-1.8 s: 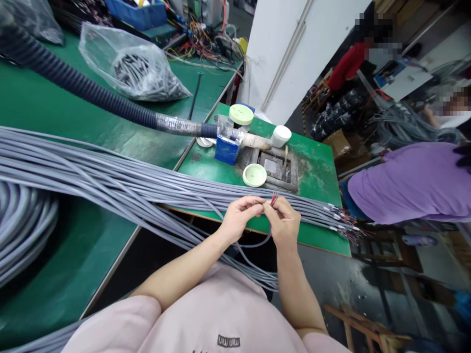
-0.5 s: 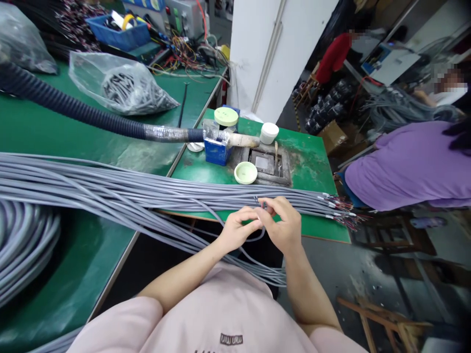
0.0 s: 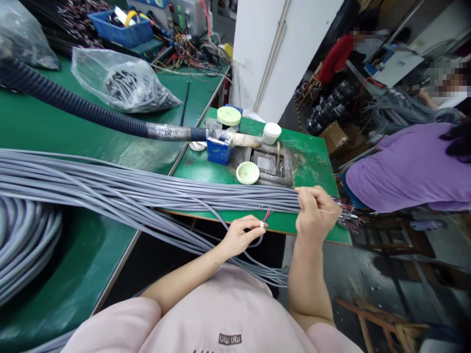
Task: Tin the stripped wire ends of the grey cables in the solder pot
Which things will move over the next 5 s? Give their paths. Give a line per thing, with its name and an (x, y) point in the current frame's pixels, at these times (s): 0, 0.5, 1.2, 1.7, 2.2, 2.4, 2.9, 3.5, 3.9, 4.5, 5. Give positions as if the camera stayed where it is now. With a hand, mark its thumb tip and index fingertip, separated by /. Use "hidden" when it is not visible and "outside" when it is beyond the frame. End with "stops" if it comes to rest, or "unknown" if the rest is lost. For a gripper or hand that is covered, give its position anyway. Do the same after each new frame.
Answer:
grey cable with stripped wire ends: (254, 245) (255, 246) (254, 253) (251, 246) (250, 251) (253, 253) (256, 232) (250, 227) (251, 227) (257, 218) (254, 219)
left hand: (266, 227)/(268, 225) (262, 221)/(264, 222) (247, 208)/(252, 206) (262, 220)/(262, 221) (248, 205)/(252, 203) (247, 204)/(250, 200) (223, 188)/(225, 187) stops
right hand: (294, 190)/(289, 194) (259, 207)/(256, 211) (261, 224)/(246, 220) (256, 203)/(257, 205) (258, 224)/(245, 220) (261, 217)/(254, 208) (270, 162)/(264, 161) (250, 158)/(248, 162) (250, 159)/(248, 163) (278, 142)/(275, 145) (281, 144)/(278, 148)

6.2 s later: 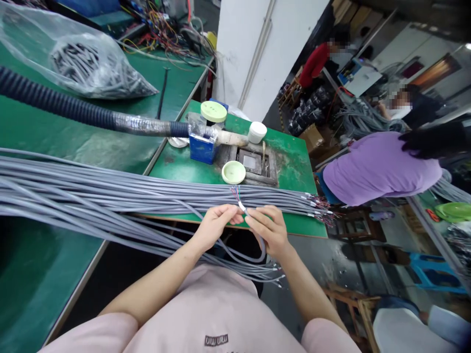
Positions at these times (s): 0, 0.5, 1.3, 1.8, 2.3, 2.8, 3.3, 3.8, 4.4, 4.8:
grey cable with stripped wire ends: (254, 261) (247, 258) stops
left hand: (239, 208)/(243, 215) (255, 225)/(252, 235) (254, 225)/(252, 235) (253, 222)/(251, 233) (248, 216)/(239, 222) (245, 215)/(239, 222) (245, 214)/(240, 221) (245, 215)/(240, 220) (244, 213)/(240, 220) (240, 211)/(239, 209)
right hand: (253, 228)/(245, 219) (258, 245)/(251, 236) (257, 241)/(247, 235) (256, 241)/(247, 238) (253, 242)/(245, 240) (252, 241)/(245, 239) stops

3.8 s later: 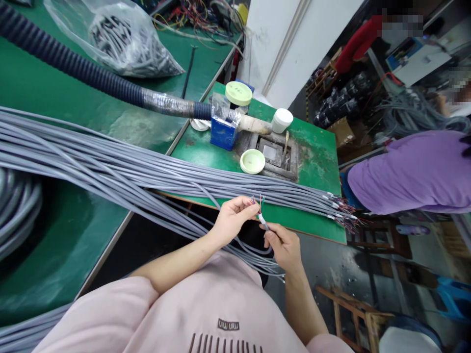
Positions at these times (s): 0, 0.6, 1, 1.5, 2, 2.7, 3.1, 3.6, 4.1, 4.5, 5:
grey cable with stripped wire ends: (254, 250) (255, 250) (256, 250) (256, 249) (254, 250) (259, 240) (253, 229) (245, 233) (249, 226) (252, 230) (252, 230)
left hand: (262, 206)/(256, 211) (261, 204)/(255, 210) (257, 202)/(256, 199) (260, 203)/(259, 201) (262, 202)/(257, 203) (267, 214)/(264, 216) (250, 193)/(249, 188) (244, 189)/(245, 187) stops
right hand: (267, 232)/(259, 227) (267, 233)/(259, 228) (265, 230)/(259, 228) (263, 227)/(257, 225) (262, 225)/(255, 226) (269, 210)/(262, 209) (273, 169)/(271, 174) (254, 160)/(256, 168) (272, 151)/(273, 158) (280, 152)/(281, 158) (278, 153)/(279, 159)

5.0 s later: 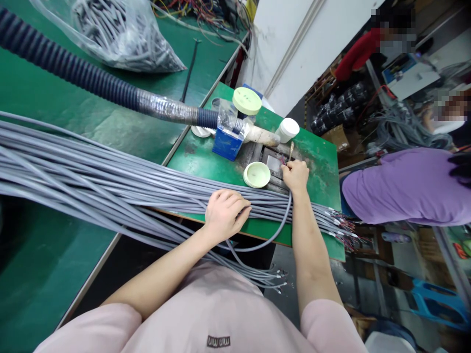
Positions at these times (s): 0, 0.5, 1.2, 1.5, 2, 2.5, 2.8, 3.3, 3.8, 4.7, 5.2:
grey cable with stripped wire ends: (254, 248) (255, 250) (251, 268) (259, 260) (270, 268) hidden hidden hidden hidden hidden hidden
grey cable with stripped wire ends: hidden hidden hidden (281, 222) (288, 249) (255, 278) (253, 281) (250, 280) (251, 278) (255, 276) (262, 261)
left hand: (249, 208)/(250, 205) (249, 207)/(249, 205) (258, 217)/(260, 215) (271, 224)/(271, 221) (270, 247)/(271, 248) (278, 230)/(269, 229) (270, 219)/(261, 216) (264, 213)/(258, 216) (267, 224)/(261, 220) (282, 233)/(274, 233) (254, 210)/(254, 205)
right hand: (283, 166)/(283, 171) (287, 167)/(286, 172) (323, 290)/(327, 290) (282, 273)/(277, 265) (360, 259)/(350, 244) (277, 266)/(266, 254) (276, 267)/(264, 254) (274, 266)/(263, 255) (273, 267)/(261, 257) (283, 236)/(275, 225) (293, 205)/(294, 218)

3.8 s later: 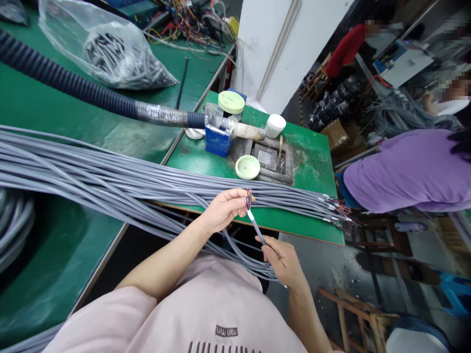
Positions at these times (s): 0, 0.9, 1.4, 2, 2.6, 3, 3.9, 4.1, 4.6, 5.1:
grey cable with stripped wire ends: (241, 253) (246, 252) (252, 239) (254, 227) (253, 225) (256, 219) (257, 220) (257, 220) (257, 220) (259, 222)
left hand: (250, 202)/(247, 201) (267, 211)/(262, 214) (242, 195)/(242, 191) (238, 194)/(240, 192) stops
right hand: (264, 246)/(254, 238) (270, 216)/(263, 208) (277, 186)/(280, 199) (249, 165)/(254, 173) (255, 162)/(257, 170) (278, 152)/(279, 159) (272, 155)/(271, 157) (272, 155)/(272, 158) (273, 155)/(273, 158) (281, 156)/(285, 167)

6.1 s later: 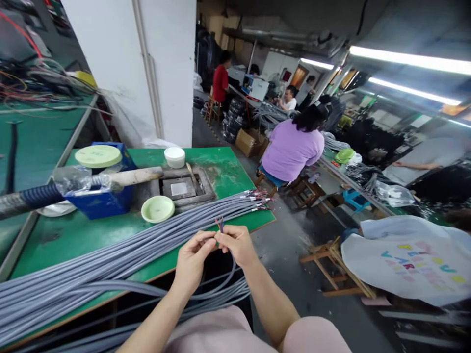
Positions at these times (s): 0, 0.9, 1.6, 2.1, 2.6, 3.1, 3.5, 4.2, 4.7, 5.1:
grey cable with stripped wire ends: (158, 291) (147, 292) (140, 294) (141, 291) (146, 291) (156, 293) (173, 294) (222, 273) (161, 294) (151, 293)
left hand: (215, 240)/(214, 235) (206, 239)/(213, 235) (218, 256)/(226, 255) (218, 256)/(225, 256) (223, 255)/(225, 254) (226, 256)/(227, 256) (226, 259)/(226, 255) (217, 257)/(215, 255) (231, 270)/(232, 269) (222, 262)/(225, 262)
right hand: (215, 235)/(219, 246) (215, 245)/(216, 264) (216, 240)/(211, 237) (216, 234)/(215, 234) (217, 240)/(219, 239) (218, 238)/(220, 239) (223, 236)/(226, 237) (223, 241)/(226, 236) (244, 218)/(243, 223) (214, 242)/(214, 248)

